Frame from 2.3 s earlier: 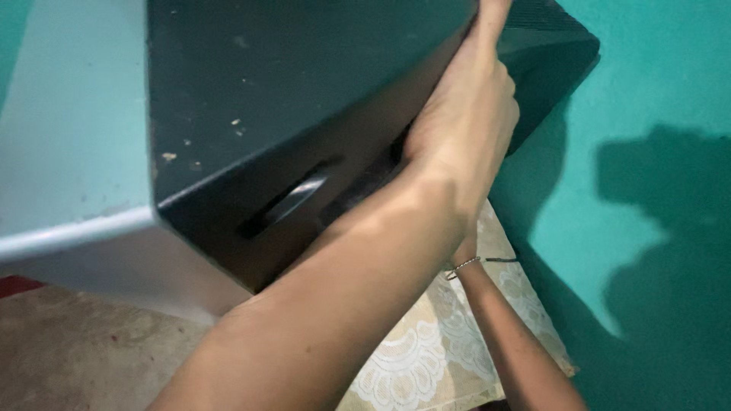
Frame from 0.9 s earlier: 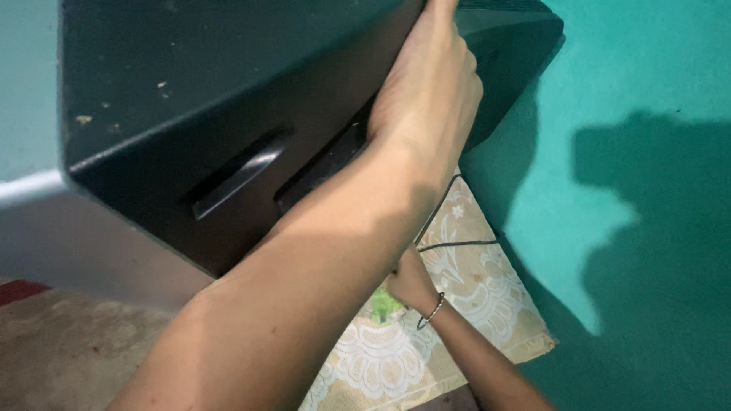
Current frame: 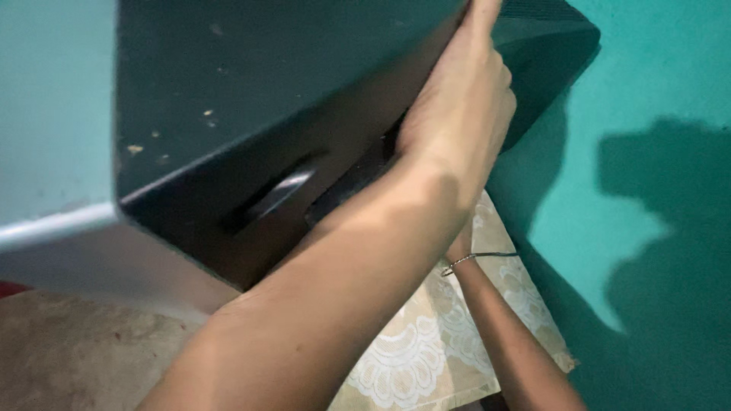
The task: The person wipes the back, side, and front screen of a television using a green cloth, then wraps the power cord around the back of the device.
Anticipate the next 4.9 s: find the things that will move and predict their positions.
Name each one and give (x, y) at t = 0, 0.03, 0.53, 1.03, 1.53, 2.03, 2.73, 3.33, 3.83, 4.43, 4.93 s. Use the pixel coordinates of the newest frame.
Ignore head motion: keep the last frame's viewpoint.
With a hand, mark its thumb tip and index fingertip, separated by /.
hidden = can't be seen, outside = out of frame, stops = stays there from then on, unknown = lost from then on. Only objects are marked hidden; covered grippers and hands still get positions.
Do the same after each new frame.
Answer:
green and white cloth: (414, 300) (415, 300) (423, 292) (399, 310) (382, 321) (393, 319) (470, 326) (510, 396) (528, 365) (560, 342) (523, 293)
left hand: (461, 116)/(444, 96) (462, 117)/(443, 97) (460, 114)/(444, 96) (468, 115)/(452, 96) (475, 109)/(462, 89) (470, 117)/(457, 93) (455, 114)/(461, 73) (574, 333)/(569, 275) (597, 318)/(582, 287) (581, 269)/(562, 248) (500, 233)/(490, 187)
right hand: (433, 210)/(441, 193) (432, 210)/(441, 194) (406, 244)/(413, 228) (387, 263)/(389, 251) (383, 276)/(381, 260) (387, 279)/(378, 269) (488, 294)/(457, 279) (531, 336)/(503, 274) (586, 328)/(539, 266) (567, 318)/(578, 287) (543, 277)/(529, 247)

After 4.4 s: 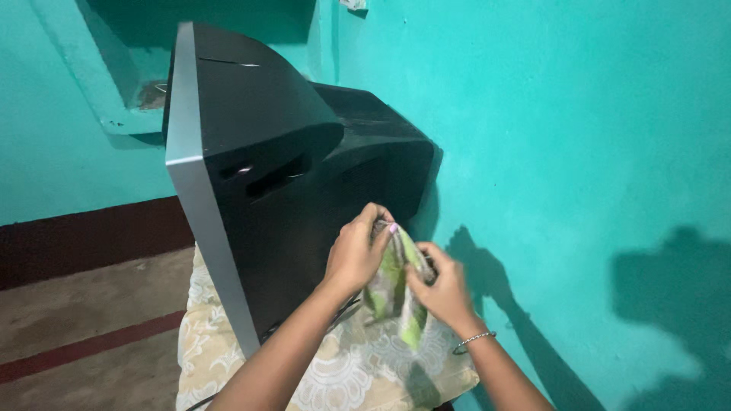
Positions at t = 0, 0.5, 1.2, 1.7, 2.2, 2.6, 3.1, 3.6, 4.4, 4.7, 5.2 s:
green and white cloth: (400, 277) (384, 258) (380, 209) (352, 157) (361, 163) (360, 172) (363, 176) (368, 169) (379, 161) (386, 162) (390, 163)
left hand: (391, 229)/(386, 222) (363, 223)/(357, 201) (338, 212)/(340, 185) (345, 211)/(348, 191) (343, 215)/(347, 191) (344, 216)/(348, 191) (342, 208)/(340, 179) (340, 201)/(338, 169) (350, 181)/(345, 152) (360, 166)/(356, 137) (360, 165)/(354, 140)
right hand: (407, 268)/(412, 251) (392, 247)/(390, 237) (384, 197)/(398, 187) (339, 176)/(335, 160) (356, 164)/(346, 143) (354, 187)/(362, 162) (332, 186)/(343, 160) (348, 176)/(358, 150) (362, 165)/(374, 141) (362, 164)/(376, 143) (382, 159)/(395, 139)

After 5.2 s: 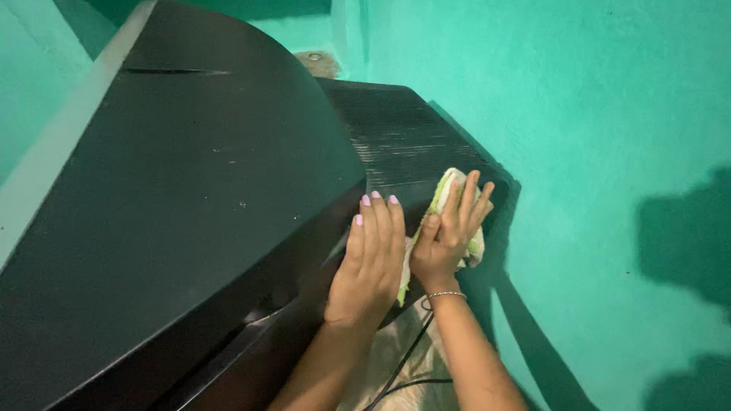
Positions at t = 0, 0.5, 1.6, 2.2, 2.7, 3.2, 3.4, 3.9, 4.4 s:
green and white cloth: (448, 219) (451, 223) (473, 214) (477, 211) (482, 214) (477, 233) (471, 243) (465, 255) (461, 265)
right hand: (434, 214)/(457, 179) (448, 210)/(466, 177) (478, 198)/(498, 163) (491, 194)/(509, 163) (497, 195)/(515, 168) (497, 212)/(512, 191) (495, 222)/(505, 204) (492, 235)/(500, 216) (491, 245)/(495, 230)

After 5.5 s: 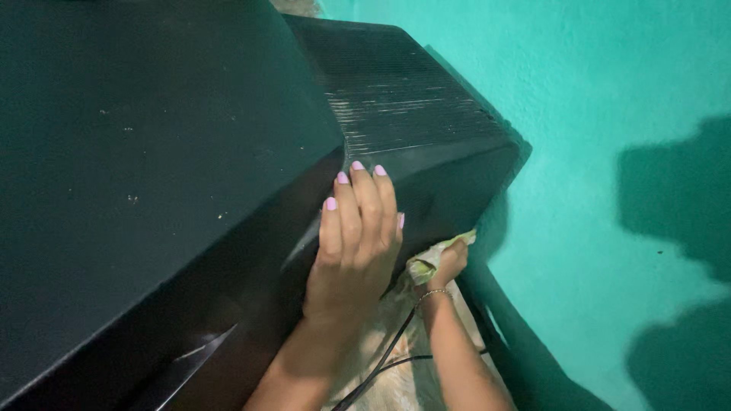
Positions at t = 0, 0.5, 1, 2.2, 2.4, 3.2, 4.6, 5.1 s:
green and white cloth: (434, 257) (420, 275) (404, 284) (386, 287) (383, 289) (388, 284) hidden (376, 305)
left hand: (394, 209)/(371, 165) (395, 212)/(374, 169) (393, 208)/(371, 166) (390, 215)/(371, 170) (389, 214)/(369, 171) (347, 331)/(361, 290) (350, 328)/(348, 289) (346, 333)/(349, 290)
right hand: (461, 240)/(448, 240) (446, 252)/(432, 253) (425, 260)/(408, 261) (399, 275)/(387, 279) (392, 281)/(380, 284) (386, 289)/(397, 277) (355, 312)/(357, 304) (375, 310)/(394, 297)

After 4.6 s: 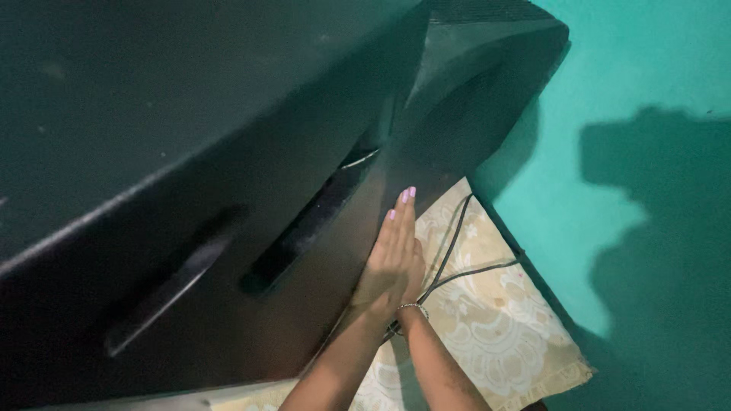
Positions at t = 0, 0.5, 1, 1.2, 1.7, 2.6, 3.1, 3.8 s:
green and white cloth: hidden (417, 237) (410, 274) (408, 288) (401, 321) (405, 298) (377, 314) (383, 323)
left hand: (406, 241)/(401, 202) (401, 250)/(400, 207) (405, 254)/(420, 209) (407, 252)/(419, 207) (404, 257)/(410, 208) (386, 309)/(391, 257) (327, 393)/(343, 347) outside/(337, 367)
right hand: (396, 248)/(397, 242) (417, 241)/(434, 228) (387, 247)/(390, 249) (384, 247)/(387, 241) (391, 254)/(386, 257) (419, 272)/(415, 246) (381, 298)/(389, 269) (387, 310)/(405, 270)

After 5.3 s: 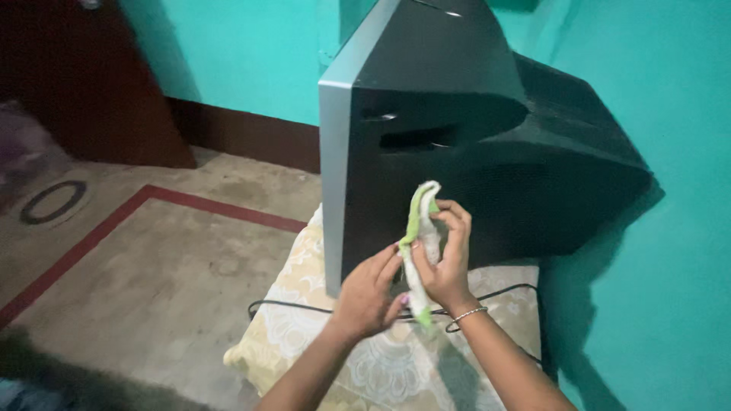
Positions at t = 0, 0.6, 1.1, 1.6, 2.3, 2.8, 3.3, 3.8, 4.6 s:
green and white cloth: (420, 245) (389, 223) (368, 203) (369, 182) (355, 216) (350, 241) (369, 242) (383, 202) (380, 236)
left hand: (403, 295)/(401, 254) (387, 273)/(371, 233) (387, 218)/(359, 183) (404, 202)/(384, 170) (375, 230)/(385, 215) (370, 255)/(383, 238) (392, 259)/(405, 244) (406, 217)/(423, 195) (395, 257)/(418, 231)
right hand: (418, 242)/(437, 214) (379, 241)/(408, 215) (410, 233)/(400, 189) (414, 198)/(415, 166) (416, 200)/(413, 171) (415, 205)/(410, 176) (413, 207)/(413, 174) (395, 264)/(436, 219) (401, 275)/(433, 219)

